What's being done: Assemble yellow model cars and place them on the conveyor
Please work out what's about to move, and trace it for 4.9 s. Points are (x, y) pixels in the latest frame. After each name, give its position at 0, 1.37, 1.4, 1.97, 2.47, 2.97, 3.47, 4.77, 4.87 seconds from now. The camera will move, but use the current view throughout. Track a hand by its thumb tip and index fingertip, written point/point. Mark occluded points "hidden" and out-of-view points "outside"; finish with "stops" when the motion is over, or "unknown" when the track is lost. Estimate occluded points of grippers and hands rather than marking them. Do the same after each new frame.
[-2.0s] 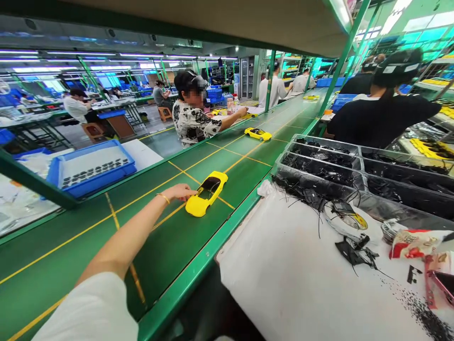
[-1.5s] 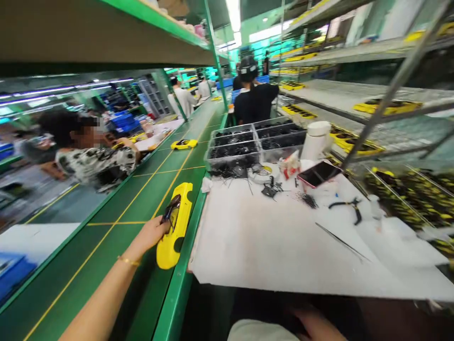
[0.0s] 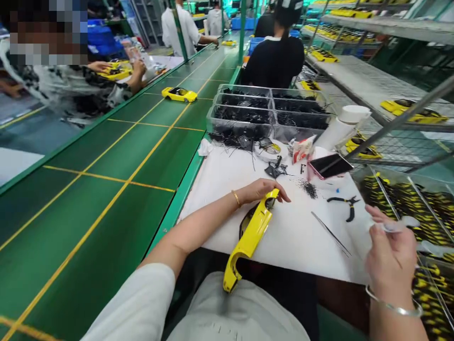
yellow model car body: (250, 239) (265, 260) (265, 260) (263, 260) (255, 248) (256, 248) (258, 239) stops
clear glue syringe: (389, 226) (335, 215) (335, 214) (410, 225) (420, 234) (429, 241) stops
metal tweezers: (331, 233) (331, 233) (331, 233) (331, 233) (331, 233) (339, 199) (334, 196) stops
left hand: (284, 190)/(285, 199) (280, 188)/(264, 196) (280, 188)/(264, 196) (276, 190)/(262, 193) (273, 184)/(261, 189) (275, 183)/(260, 189) (276, 183)/(261, 188) (278, 184)/(276, 190) (278, 185)/(276, 190)
right hand: (373, 226)/(373, 219) (357, 208)/(307, 211) (356, 208)/(307, 210) (417, 219)/(384, 207) (377, 226)/(392, 212) (322, 207)/(322, 205) (314, 191)/(315, 192) stops

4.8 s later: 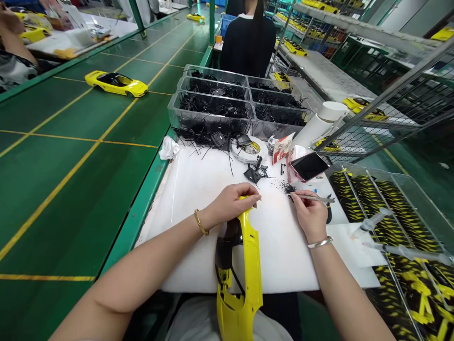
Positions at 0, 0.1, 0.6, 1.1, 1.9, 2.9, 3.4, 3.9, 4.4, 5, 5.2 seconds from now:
yellow model car body: (240, 275) (240, 275) (241, 272) (240, 265) (241, 265) (240, 267) (240, 268) (239, 270) (236, 279) (235, 279) (230, 282)
metal tweezers: (312, 197) (312, 197) (322, 211) (302, 211) (301, 213) (291, 226) (292, 226) (297, 224) (298, 234) (270, 241) (267, 239)
left hand: (260, 197)/(257, 202) (260, 197)/(257, 202) (265, 193)/(263, 201) (261, 185)/(258, 197) (262, 186)/(257, 197) (264, 187)/(259, 195) (265, 187)/(257, 197) (264, 187)/(259, 196) (251, 203)/(250, 209) (262, 197)/(248, 207) (263, 198)/(242, 205)
right hand: (293, 193)/(295, 194) (293, 193)/(296, 194) (289, 204)/(292, 202) (274, 201)/(276, 200) (272, 204)/(277, 202) (267, 207)/(269, 207) (268, 207)/(267, 208) (273, 205)/(275, 205) (273, 231)/(274, 227) (244, 239)/(246, 235) (243, 237)/(245, 231)

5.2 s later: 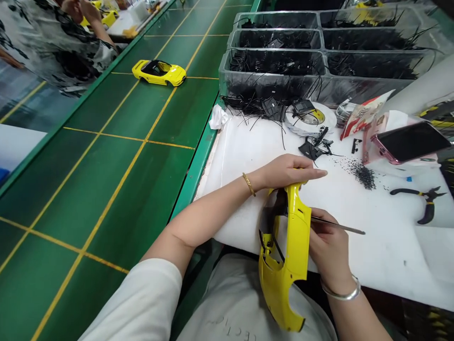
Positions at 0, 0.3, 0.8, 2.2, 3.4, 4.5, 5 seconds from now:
yellow model car body: (285, 254) (261, 235) (258, 231) (296, 248) (291, 279) (288, 284) (287, 281)
metal tweezers: (331, 224) (324, 224) (316, 223) (390, 221) (390, 291) (375, 295) (371, 293)
left hand: (338, 175)/(303, 182) (335, 168)/(292, 174) (317, 164)/(291, 175) (350, 172)/(322, 184) (332, 214)/(341, 218) (322, 224)/(304, 226) (315, 240)/(305, 223)
right hand: (296, 216)/(298, 211) (298, 214)/(297, 210) (295, 216)/(293, 212) (346, 202)/(359, 200) (343, 262)/(355, 269) (327, 262)/(336, 271) (324, 260)/(334, 270)

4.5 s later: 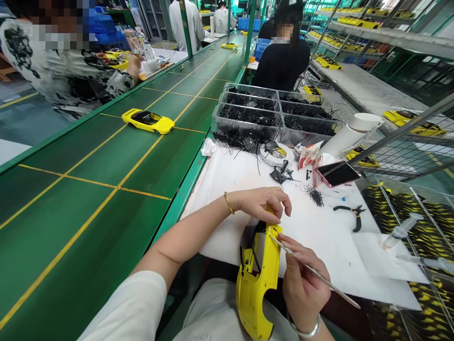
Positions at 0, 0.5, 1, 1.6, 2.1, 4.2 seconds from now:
yellow model car body: (260, 275) (260, 275) (259, 273) (264, 273) (263, 274) (269, 217)
clear glue syringe: (428, 262) (428, 262) (428, 262) (428, 262) (428, 262) (450, 282)
metal tweezers: (316, 272) (314, 272) (313, 272) (350, 277) (301, 227) (337, 244)
left hand: (281, 224)/(271, 227) (278, 237)/(272, 227) (270, 240)/(270, 226) (279, 242)/(275, 225) (296, 220)/(279, 226) (247, 256)/(253, 209)
right hand: (287, 254)/(290, 256) (285, 254)/(290, 256) (284, 254)/(288, 255) (315, 256)/(316, 255) (277, 230)/(283, 226) (425, 277)/(372, 254)

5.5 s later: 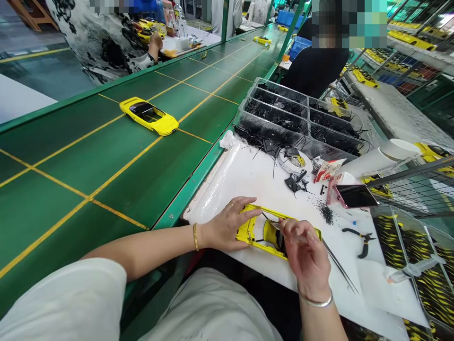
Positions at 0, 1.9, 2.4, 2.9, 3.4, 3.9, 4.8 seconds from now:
yellow model car body: (277, 234) (298, 257) stops
clear glue syringe: (297, 235) hidden hidden hidden hidden outside outside
black plastic interior part with thin rods: hidden hidden (276, 150) (276, 170) (303, 248) (307, 246) (315, 294)
left hand: (250, 244)/(263, 213) (257, 213)/(263, 186) (278, 154)/(276, 152) (300, 146)/(291, 152) (323, 247)/(311, 231) (307, 273)/(308, 276) (278, 285)/(296, 297)

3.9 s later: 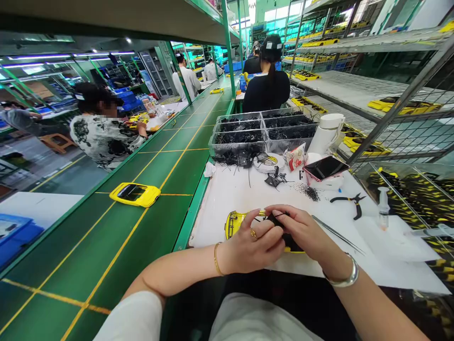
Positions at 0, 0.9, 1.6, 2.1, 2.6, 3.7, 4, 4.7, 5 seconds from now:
yellow model car body: (264, 230) (264, 230) (273, 230) (275, 230) (267, 233) (273, 232) (273, 232) (270, 233) (268, 226)
black plastic interior part with thin rods: (275, 222) (290, 256) (286, 231) (288, 231) (287, 231) (296, 232) (296, 232) hidden hidden
yellow and black dashboard part: hidden hidden hidden hidden hidden outside outside (244, 235) (245, 227)
left hand: (280, 242)/(282, 244) (267, 265)/(285, 269) (267, 240)/(272, 243) (267, 239)/(269, 242) (261, 241)/(270, 244) (270, 275)/(287, 260) (291, 295)/(317, 283) (248, 246)/(238, 214) (227, 214)/(230, 216)
right hand: (272, 212)/(264, 212) (277, 234)/(260, 224) (302, 231)/(299, 223) (303, 232)/(300, 224) (323, 244)/(320, 234) outside outside (245, 240)/(244, 216) (247, 228)/(243, 220)

